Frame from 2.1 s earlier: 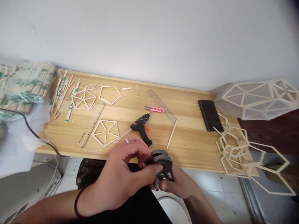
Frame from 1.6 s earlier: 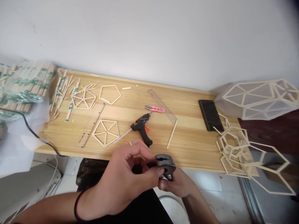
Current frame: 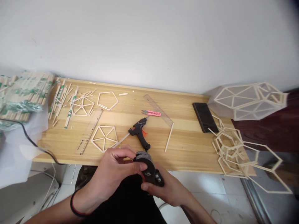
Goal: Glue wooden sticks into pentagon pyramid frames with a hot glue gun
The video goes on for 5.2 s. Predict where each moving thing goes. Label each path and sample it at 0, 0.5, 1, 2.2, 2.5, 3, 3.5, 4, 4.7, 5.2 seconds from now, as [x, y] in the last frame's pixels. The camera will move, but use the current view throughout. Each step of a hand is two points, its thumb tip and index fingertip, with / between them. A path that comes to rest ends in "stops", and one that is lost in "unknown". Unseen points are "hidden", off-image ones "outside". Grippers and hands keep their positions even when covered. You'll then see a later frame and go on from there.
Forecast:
black cutting pliers: [148, 169] [148, 162] [131, 150] [176, 146] [191, 146] [189, 145] [190, 148] stops
wooden pentagon frame with spokes: [105, 138] [105, 138] [105, 138] [105, 138] [105, 138] [105, 138] [101, 138] [105, 137] [109, 137] [112, 137]
short wooden stick: hidden [135, 156] [119, 147] [103, 137] [102, 136] [105, 137] [107, 140] [109, 138] [111, 138] hidden
left hand: [150, 168]/[144, 165] [145, 158]/[143, 158] [122, 144]/[122, 141] [101, 134]/[104, 137] [100, 134]/[103, 135] [104, 136]/[107, 137] [103, 146]/[103, 139] [105, 150]/[107, 144] [108, 149]/[109, 140] [108, 150]/[115, 142]
right hand: [137, 186]/[142, 181] [137, 180]/[146, 178] [122, 163]/[128, 164] [167, 150]/[172, 157] [186, 147]/[194, 149] [183, 148]/[200, 138] [113, 143]/[110, 143] [113, 141]/[108, 141] [115, 138]/[112, 140] [116, 138]/[111, 137]

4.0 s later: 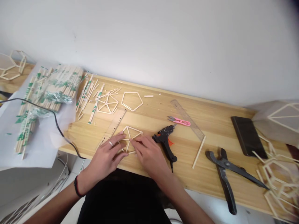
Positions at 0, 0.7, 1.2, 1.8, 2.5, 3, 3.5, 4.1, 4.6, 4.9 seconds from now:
left hand: [126, 152]/[128, 146] [128, 151]/[131, 142] [128, 152]/[137, 145] [129, 152]/[136, 147] [129, 152]/[135, 148] [128, 152]/[136, 147] [129, 151]/[136, 145] [129, 151]/[135, 143] stops
right hand: [134, 143]/[128, 143] [136, 140]/[133, 142] [138, 141]/[132, 139] [137, 139]/[135, 142] [136, 142]/[134, 145] [137, 142]/[135, 144] stops

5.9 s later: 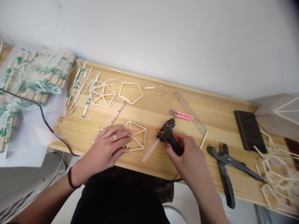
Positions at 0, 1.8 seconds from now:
black hot glue gun: [170, 134] [160, 141]
left hand: [126, 148]/[132, 141] [120, 150]/[140, 141]
right hand: [167, 143]/[172, 136] [153, 146]/[156, 149]

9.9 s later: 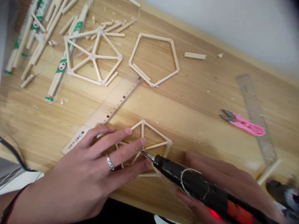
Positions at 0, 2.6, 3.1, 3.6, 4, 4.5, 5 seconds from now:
black hot glue gun: [199, 186] hidden [207, 184] [202, 186] [198, 184] [229, 160] [221, 146]
left hand: [118, 170]/[151, 162] [112, 168]/[150, 162] [112, 168]/[152, 163] [113, 169]/[151, 162] [111, 168]/[151, 163] [122, 169]/[141, 156] [116, 129]/[112, 133]

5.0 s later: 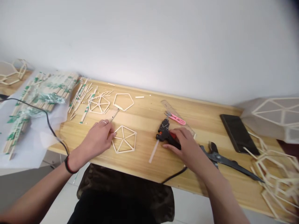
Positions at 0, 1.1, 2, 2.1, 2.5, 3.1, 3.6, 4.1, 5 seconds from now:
wooden pentagon frame with spokes: [124, 139] [150, 105] [145, 119] [144, 118] [145, 115] [144, 119] [142, 115] [143, 118] [144, 119]
left hand: [113, 132]/[111, 135] [142, 100]/[138, 102] [146, 110]/[140, 122] [145, 108]/[140, 121] [144, 106]/[144, 117] [147, 113]/[145, 121] [146, 107]/[142, 115] [145, 111]/[140, 118] [145, 112]/[140, 120]
right hand: [163, 140]/[166, 134] [158, 103]/[156, 114] [149, 112]/[149, 121] [149, 112]/[148, 120] [146, 114]/[144, 119] [144, 117]/[146, 125] [145, 115]/[144, 116] [140, 119]/[141, 126] [141, 122]/[143, 128]

